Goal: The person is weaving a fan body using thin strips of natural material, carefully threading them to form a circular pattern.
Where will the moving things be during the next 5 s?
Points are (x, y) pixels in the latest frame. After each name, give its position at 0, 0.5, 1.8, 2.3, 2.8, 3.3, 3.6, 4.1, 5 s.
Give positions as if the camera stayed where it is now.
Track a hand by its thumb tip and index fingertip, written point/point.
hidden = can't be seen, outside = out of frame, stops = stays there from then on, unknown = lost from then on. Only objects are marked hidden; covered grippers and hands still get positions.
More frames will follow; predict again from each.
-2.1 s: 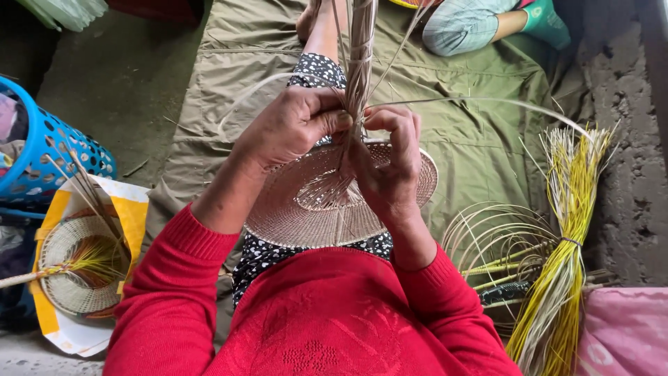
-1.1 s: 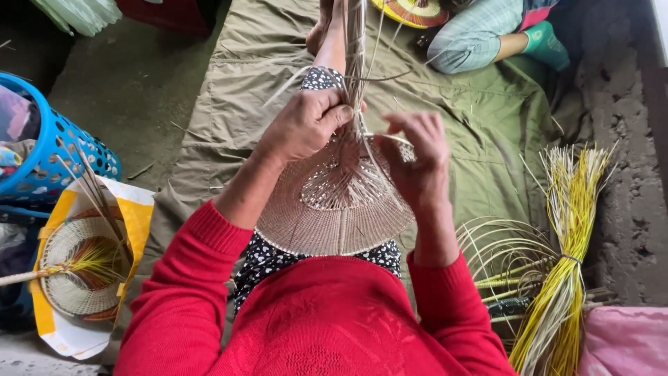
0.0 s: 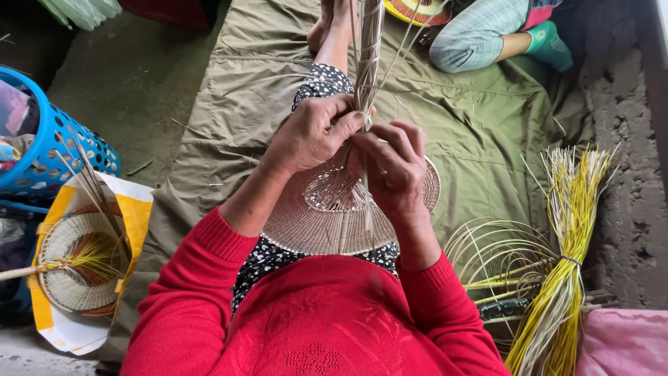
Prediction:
round woven straw fan with bundled handle: (344, 186) (346, 192) (350, 188) (348, 187) (342, 182) (362, 192) (363, 194) (365, 191) (369, 198)
left hand: (364, 114)/(356, 134) (363, 113)/(354, 134) (364, 118)/(357, 128) (362, 119)/(358, 128) (358, 98)/(349, 120) (363, 121)/(381, 115) (369, 121)/(385, 129) (376, 128)/(383, 133) (377, 134)/(387, 125)
right hand: (360, 139)/(353, 135) (363, 134)/(362, 130) (362, 109)/(367, 105) (373, 100)/(367, 88) (375, 159)/(373, 147) (399, 221)/(395, 189) (383, 139)/(385, 128) (406, 108)/(407, 108) (422, 124)/(426, 98)

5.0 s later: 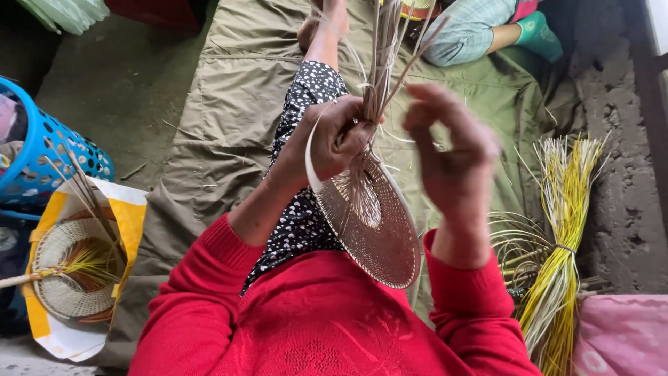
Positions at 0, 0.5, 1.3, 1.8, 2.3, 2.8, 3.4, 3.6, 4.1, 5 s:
round woven straw fan with bundled handle: (362, 193) (362, 195) (383, 192) (373, 194) (331, 170) (333, 195) (328, 196) (326, 195) (328, 192) (341, 190)
left hand: (368, 129)/(378, 120) (368, 125)/(371, 133) (383, 127)/(377, 136) (376, 124)/(380, 110) (338, 93)/(358, 74) (346, 133)/(361, 120) (344, 127)/(348, 129) (343, 119)/(341, 131) (349, 117)/(341, 132) (355, 116)/(348, 129)
right hand: (412, 117)/(416, 91) (364, 151)/(368, 146) (381, 139)/(382, 142) (391, 137)/(387, 139) (423, 108)/(421, 90) (369, 94)/(375, 102) (335, 115)/(346, 93) (337, 128)/(336, 122) (350, 143)/(348, 130) (371, 117)/(367, 108)

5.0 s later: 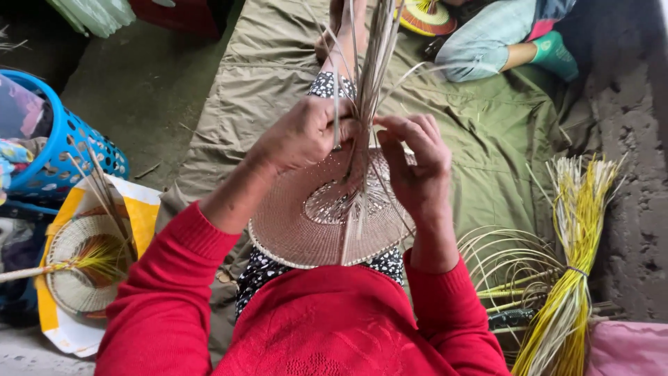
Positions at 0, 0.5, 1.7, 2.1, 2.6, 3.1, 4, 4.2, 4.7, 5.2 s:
left hand: (363, 126)/(356, 137) (364, 129)/(372, 128) (372, 128)/(383, 124) (373, 125)/(383, 125) (380, 130)/(388, 130) (379, 129)/(389, 132) (376, 119)/(377, 133) (374, 120)/(365, 139) (381, 123)/(380, 142) (376, 119)/(383, 136)
right hand: (379, 127)/(376, 118) (363, 112)/(375, 103) (386, 110)/(387, 89) (397, 125)/(396, 117) (385, 113)/(389, 112) (396, 115)/(396, 108) (367, 171)/(368, 159) (397, 145)/(404, 119) (381, 131)/(394, 122) (384, 148)/(389, 150)

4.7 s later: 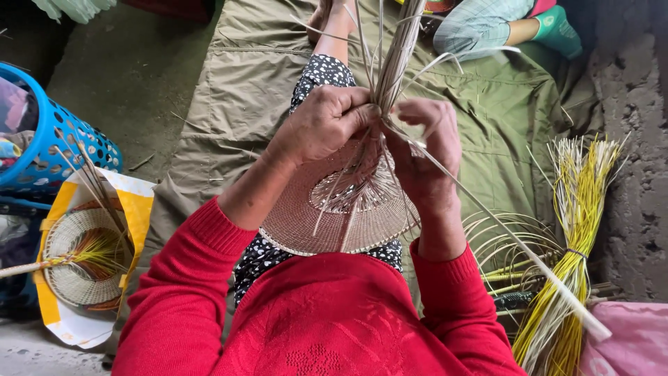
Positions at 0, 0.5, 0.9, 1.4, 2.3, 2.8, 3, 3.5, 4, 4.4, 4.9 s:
left hand: (381, 109)/(380, 129) (376, 105)/(383, 122) (379, 112)/(384, 122) (383, 112)/(394, 119) (376, 116)/(386, 109) (381, 115)/(376, 127) (374, 113)/(367, 134) (383, 110)/(369, 133) (378, 115)/(369, 124) (374, 112)/(360, 131) (370, 109)/(350, 133)
right hand: (382, 117)/(395, 107) (384, 135)/(390, 137) (380, 130)/(386, 119) (391, 125)/(392, 123) (403, 122)/(404, 124) (363, 197)/(348, 194) (392, 141)/(395, 134) (378, 134)/(379, 129) (377, 99)/(380, 97) (387, 108)/(390, 103) (370, 125)/(373, 122)

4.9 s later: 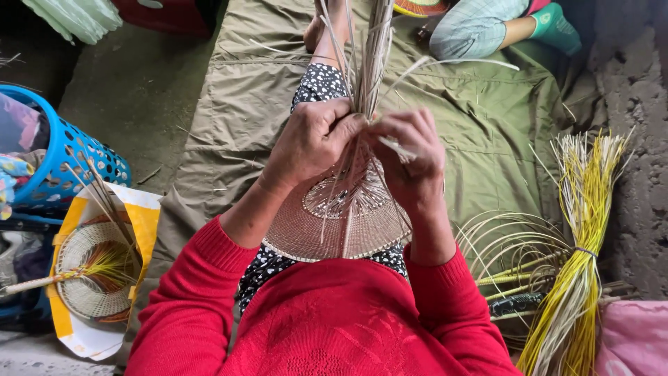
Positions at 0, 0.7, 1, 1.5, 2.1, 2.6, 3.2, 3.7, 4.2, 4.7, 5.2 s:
round woven straw fan with bundled handle: (349, 192) (351, 189) (367, 178) (357, 199) (361, 200) (362, 198) (363, 199) (366, 199) (361, 199) (352, 187) (334, 202)
left hand: (362, 116)/(344, 140) (374, 118)/(358, 127) (351, 96)/(341, 112) (359, 126)/(371, 136) (367, 129)/(379, 129) (383, 118)/(393, 120) (382, 123)/(391, 121) (381, 128)/(379, 133) (368, 119)/(368, 133) (342, 102)/(352, 104) (343, 129)/(353, 129)
right hand: (363, 132)/(366, 128) (393, 111)/(377, 98) (400, 190)/(403, 158) (377, 141)/(378, 121) (384, 136)/(397, 119) (378, 137)/(393, 104) (381, 135)/(371, 139) (385, 117)/(387, 111) (366, 147)/(360, 146) (370, 149)/(382, 90) (370, 137)/(370, 131)

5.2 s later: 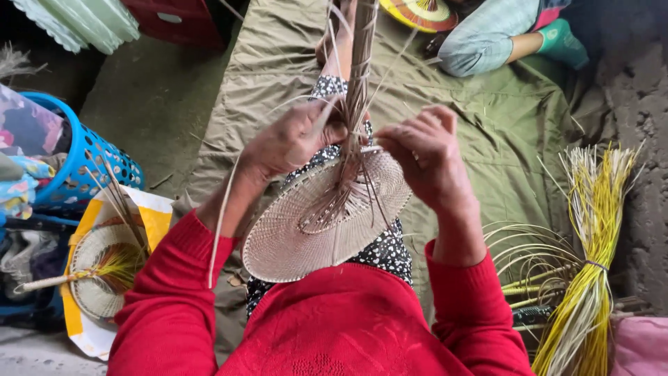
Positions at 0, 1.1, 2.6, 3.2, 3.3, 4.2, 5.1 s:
round woven straw fan with bundled handle: (338, 203) (322, 206) (335, 192) (337, 191) (340, 193) (370, 201) (376, 205)
left hand: (347, 130)/(358, 131) (352, 123)/(343, 140) (360, 120)/(354, 130) (352, 113)/(349, 120) (356, 124)/(354, 125) (389, 137)/(391, 148) (399, 141)/(402, 147)
right hand: (374, 139)/(375, 133) (328, 187)/(323, 192) (350, 125)/(362, 91) (371, 129)/(358, 120) (378, 109)/(361, 100) (431, 187)/(434, 155) (419, 127)/(421, 125)

